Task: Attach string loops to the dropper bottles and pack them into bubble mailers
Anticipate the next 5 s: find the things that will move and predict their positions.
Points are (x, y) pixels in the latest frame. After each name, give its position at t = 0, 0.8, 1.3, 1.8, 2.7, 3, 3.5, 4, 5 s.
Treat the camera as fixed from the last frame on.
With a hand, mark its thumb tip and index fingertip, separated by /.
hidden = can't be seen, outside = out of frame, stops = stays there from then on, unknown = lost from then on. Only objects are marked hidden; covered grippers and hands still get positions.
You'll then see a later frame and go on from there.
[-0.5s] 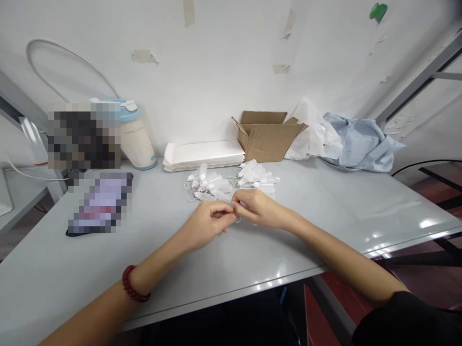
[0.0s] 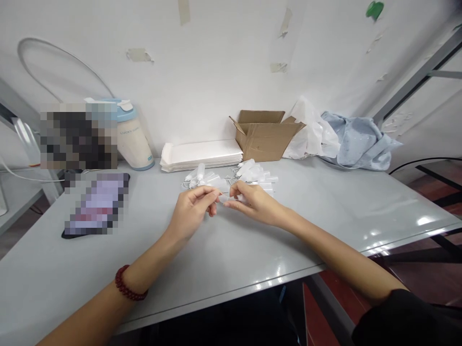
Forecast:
left hand: (219, 190)/(221, 197) (224, 197)/(226, 205) (226, 197)/(227, 206) (224, 197)/(226, 205) (224, 196)/(227, 204) (224, 198)/(227, 205) (224, 198)/(225, 207) (226, 203)/(229, 213) (224, 197)/(228, 203)
right hand: (227, 202)/(234, 198) (228, 202)/(232, 209) stops

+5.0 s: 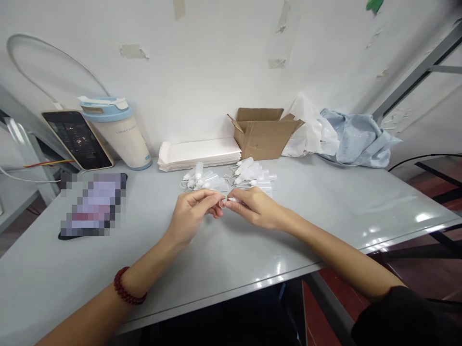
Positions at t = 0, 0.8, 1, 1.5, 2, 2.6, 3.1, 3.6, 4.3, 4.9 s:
small translucent dropper bottle with white cap: (232, 200) (231, 200) (232, 200) (233, 199) (233, 199) (232, 199) (233, 204) (231, 202) (232, 203) (221, 197)
left hand: (222, 196)/(226, 202) (223, 195)/(228, 199) (225, 197)/(229, 201) (225, 196)/(229, 197) (225, 196)/(231, 197) (223, 197)/(229, 200) (225, 203)/(231, 209) (229, 204)/(231, 212) (229, 206)/(231, 214) (199, 178)/(202, 184)
right hand: (226, 203)/(231, 210) (226, 203)/(230, 210) (226, 204)/(229, 210) (228, 202)/(232, 209) (228, 202)/(233, 210) (227, 203)/(233, 210) (226, 208)/(232, 214) (227, 209)/(225, 200) (227, 212)/(225, 200) (237, 180)/(233, 169)

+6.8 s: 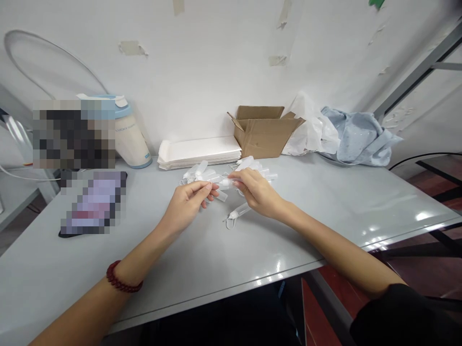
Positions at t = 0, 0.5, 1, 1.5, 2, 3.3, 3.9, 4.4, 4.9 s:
small translucent dropper bottle with white cap: (230, 183) (229, 184) (230, 186) (228, 190) (229, 187) (219, 183) hidden hidden hidden
small translucent dropper bottle with white cap: (239, 211) (239, 211) (239, 211) (239, 211) (239, 211) (239, 212) (225, 208) stops
left hand: (215, 184)/(220, 189) (215, 186)/(220, 193) (217, 188)/(220, 196) (220, 194)/(223, 201) (221, 190)/(223, 198) (204, 182)/(203, 187) stops
right hand: (236, 183)/(228, 181) (236, 185)/(228, 184) (235, 186)/(227, 186) (237, 192)/(225, 191) (234, 188)/(226, 187) (229, 222)/(221, 181) (225, 213)/(223, 205) (241, 181)/(238, 183) (246, 191)/(245, 188)

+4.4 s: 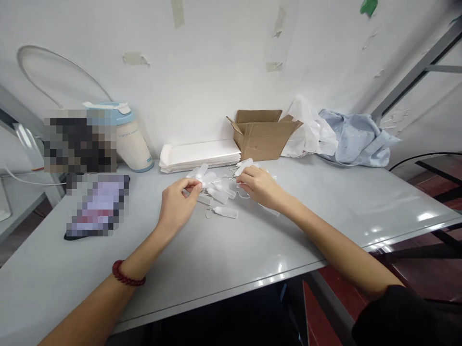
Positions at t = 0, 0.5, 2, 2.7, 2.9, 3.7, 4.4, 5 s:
small translucent dropper bottle with white cap: hidden (252, 190) (233, 202) (225, 200) (219, 196) (224, 198) stops
left hand: (201, 185)/(202, 186) (202, 186)/(204, 188) (224, 196)/(227, 202) (215, 187)/(212, 194) (212, 186)/(210, 189) (220, 196)/(220, 195) (220, 195)/(220, 195) (222, 197)/(221, 199)
right hand: (240, 183)/(237, 185) (246, 193)/(245, 190) (226, 197)/(230, 208) (225, 203)/(229, 201) (227, 195)/(231, 199) (228, 193)/(233, 206) stops

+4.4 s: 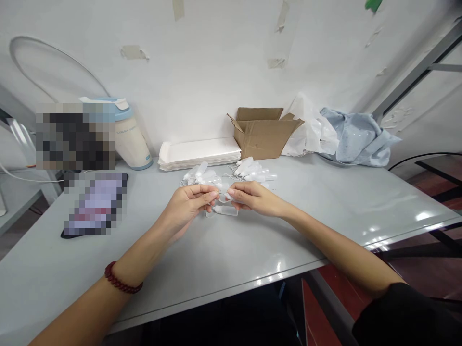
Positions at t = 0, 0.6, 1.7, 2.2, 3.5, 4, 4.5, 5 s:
small translucent dropper bottle with white cap: hidden hidden hidden hidden (249, 198) (239, 198) (242, 194) (241, 194)
left hand: (220, 194)/(220, 193) (222, 196)/(221, 198) (223, 194)/(221, 204) (221, 194)/(220, 202) (208, 185)/(208, 184) (225, 191)/(224, 183) (218, 189)/(219, 189) (222, 193)/(221, 199)
right hand: (227, 191)/(234, 205) (226, 194)/(232, 208) (225, 203)/(223, 199) (224, 206)/(223, 197) (254, 205)/(261, 203) (239, 203)/(251, 205) (242, 198)/(252, 201) (241, 199)/(252, 201)

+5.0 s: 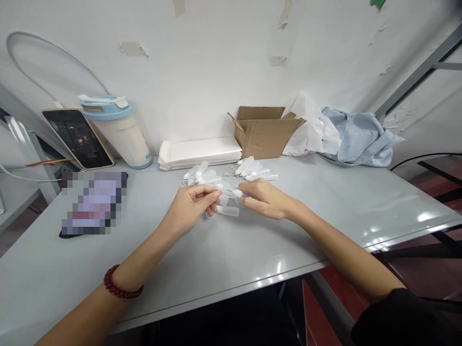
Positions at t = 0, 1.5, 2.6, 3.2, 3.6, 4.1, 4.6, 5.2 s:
small translucent dropper bottle with white cap: (228, 210) (228, 210) (228, 210) (228, 210) (228, 210) (228, 210) (227, 209) (232, 194)
small translucent dropper bottle with white cap: (243, 194) (241, 199) (241, 207) (237, 197) (219, 198) (219, 198) (219, 198) hidden
left hand: (223, 193)/(221, 199) (225, 195)/(226, 200) (231, 206)/(231, 214) (225, 197)/(225, 203) (206, 186)/(207, 183) (203, 186)/(202, 185) (202, 186)/(202, 184) (225, 195)/(225, 200)
right hand: (242, 199)/(253, 201) (240, 204)/(249, 207) (243, 213)/(253, 211) (239, 204)/(248, 206) (241, 209)/(244, 201) (239, 226)/(244, 211) (231, 215)/(234, 211) (230, 196)/(236, 200)

